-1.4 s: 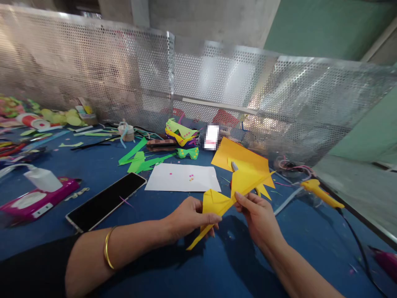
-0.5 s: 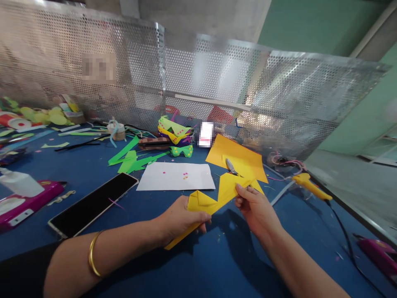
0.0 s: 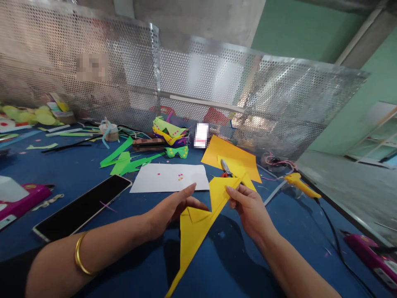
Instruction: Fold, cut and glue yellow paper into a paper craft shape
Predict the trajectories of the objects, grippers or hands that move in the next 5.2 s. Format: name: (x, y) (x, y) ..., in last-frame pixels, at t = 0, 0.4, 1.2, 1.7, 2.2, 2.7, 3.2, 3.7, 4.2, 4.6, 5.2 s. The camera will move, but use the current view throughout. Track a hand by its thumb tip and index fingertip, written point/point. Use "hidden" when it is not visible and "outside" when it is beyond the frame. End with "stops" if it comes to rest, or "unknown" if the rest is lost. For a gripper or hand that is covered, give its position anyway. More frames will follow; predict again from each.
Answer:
folded yellow paper glasses: (210, 214) (198, 226) (197, 231) (197, 225) (197, 224) (196, 228) (192, 205) (194, 205) (191, 202) (187, 196) (207, 176)
left hand: (200, 187)/(209, 212) (212, 235)/(208, 239) (210, 241)/(205, 248) (211, 230)/(205, 235) (211, 228)/(207, 232) (209, 236)/(207, 240) (206, 203)/(201, 209) (207, 203)/(203, 208) (204, 201)/(198, 204) (198, 194)/(194, 194) (193, 176)/(199, 188)
right hand: (225, 187)/(230, 195) (211, 199)/(218, 211) (223, 188)/(222, 195) (209, 206)/(211, 208) (209, 206)/(213, 210) (218, 193)/(218, 200) (210, 197)/(207, 205) (198, 221)/(206, 231) (194, 222)/(208, 239) (194, 225)/(208, 241) (209, 199)/(208, 214)

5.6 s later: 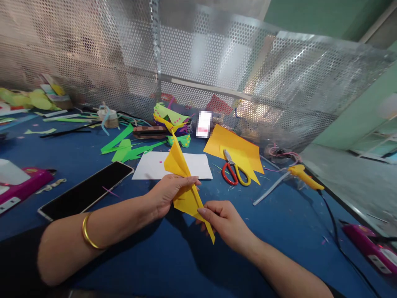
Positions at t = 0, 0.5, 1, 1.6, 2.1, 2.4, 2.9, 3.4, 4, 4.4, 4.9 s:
folded yellow paper glasses: (185, 180) (182, 176) (194, 197) (196, 215) (196, 211) (212, 190) (214, 191) (214, 190) (225, 181) (229, 179) (232, 176)
left hand: (201, 178)/(198, 183) (197, 172)/(194, 176) (211, 195)/(206, 204) (213, 221)/(208, 228) (214, 214)/(207, 221) (207, 180)/(208, 195) (213, 204)/(211, 203) (213, 203)/(212, 205) (211, 200)/(203, 204) (209, 198)/(199, 203) (211, 206)/(210, 209)
right hand: (195, 209)/(199, 225) (199, 204)/(199, 223) (209, 191)/(208, 203) (221, 182)/(225, 194) (221, 179)/(217, 189) (224, 179)/(226, 189) (211, 190)/(213, 200) (209, 193)/(211, 202) (222, 181)/(225, 189) (225, 178)/(230, 187) (231, 175)/(235, 183)

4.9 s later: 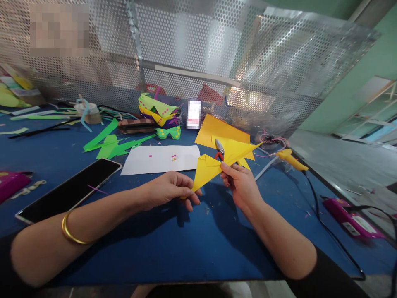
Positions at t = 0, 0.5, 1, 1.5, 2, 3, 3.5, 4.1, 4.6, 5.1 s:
folded yellow paper glasses: (220, 164) (205, 178) (196, 193) (190, 204) (188, 201) (195, 180) (199, 185) (199, 172) (197, 169) (199, 168)
left hand: (200, 195)/(201, 198) (190, 160)/(193, 186) (202, 191)/(196, 198) (205, 209)/(200, 214) (203, 201)/(198, 207) (186, 165)/(185, 165) (185, 163)/(185, 166) (180, 155)/(179, 158) (174, 151)/(174, 153) (172, 150)/(173, 154)
right hand: (220, 163)/(224, 171) (203, 179)/(210, 188) (204, 178)/(209, 185) (211, 171)/(214, 180) (225, 156)/(216, 169) (201, 189)/(205, 196) (203, 187)/(207, 194) (215, 176)/(214, 178) (219, 173)/(219, 174) (225, 170)/(224, 172)

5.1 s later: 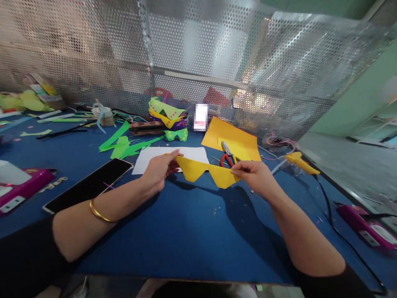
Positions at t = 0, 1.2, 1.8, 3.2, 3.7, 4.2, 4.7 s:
folded yellow paper glasses: (207, 169) (193, 188) (192, 188) (202, 169) (205, 180) (207, 193) (208, 194)
left hand: (181, 150)/(181, 155) (197, 184)/(195, 192) (199, 187)/(197, 193) (199, 170)/(197, 174) (196, 184)/(204, 168) (201, 222)/(206, 221) (203, 228)/(207, 224)
right hand: (232, 171)/(231, 173) (220, 183)/(220, 184) (221, 179)/(224, 185) (222, 170)/(223, 173) (227, 196)/(220, 193) (224, 211)/(219, 208) (220, 220)/(217, 220)

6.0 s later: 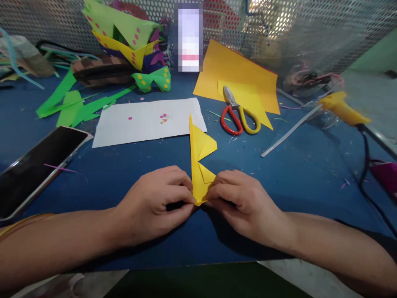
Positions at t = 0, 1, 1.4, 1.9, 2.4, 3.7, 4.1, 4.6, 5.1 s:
left hand: (193, 199)/(194, 209) (195, 190)/(190, 201) (195, 191)/(188, 202) (194, 191)/(188, 201) (198, 192)/(190, 193) (201, 198)/(193, 193) (196, 193)/(194, 193) (193, 200)/(192, 193) (189, 200)/(190, 192)
right hand: (208, 198)/(208, 205) (207, 194)/(216, 198) (212, 198)/(217, 199) (210, 197)/(219, 197) (209, 196)/(216, 196) (210, 230)/(205, 206) (210, 231)/(203, 205) (193, 230)/(197, 208) (205, 218)/(205, 210)

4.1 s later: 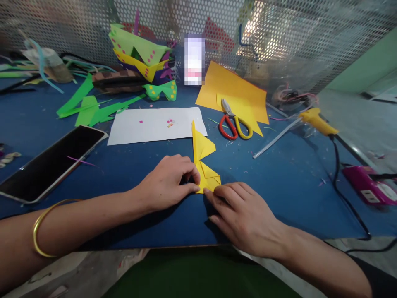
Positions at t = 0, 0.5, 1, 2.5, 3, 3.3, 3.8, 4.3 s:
left hand: (198, 185)/(196, 185) (195, 191)/(194, 184) (191, 191)/(193, 184) (193, 189)/(192, 184) (193, 192)/(193, 185) (193, 191)/(193, 185) (192, 183)/(194, 185) (193, 179)/(195, 185)
right hand: (211, 214)/(204, 195) (195, 217)/(198, 198) (206, 205)/(206, 199) (204, 209)/(206, 199) (209, 208)/(208, 193) (198, 216)/(201, 198) (196, 220)/(194, 195) (201, 216)/(193, 194)

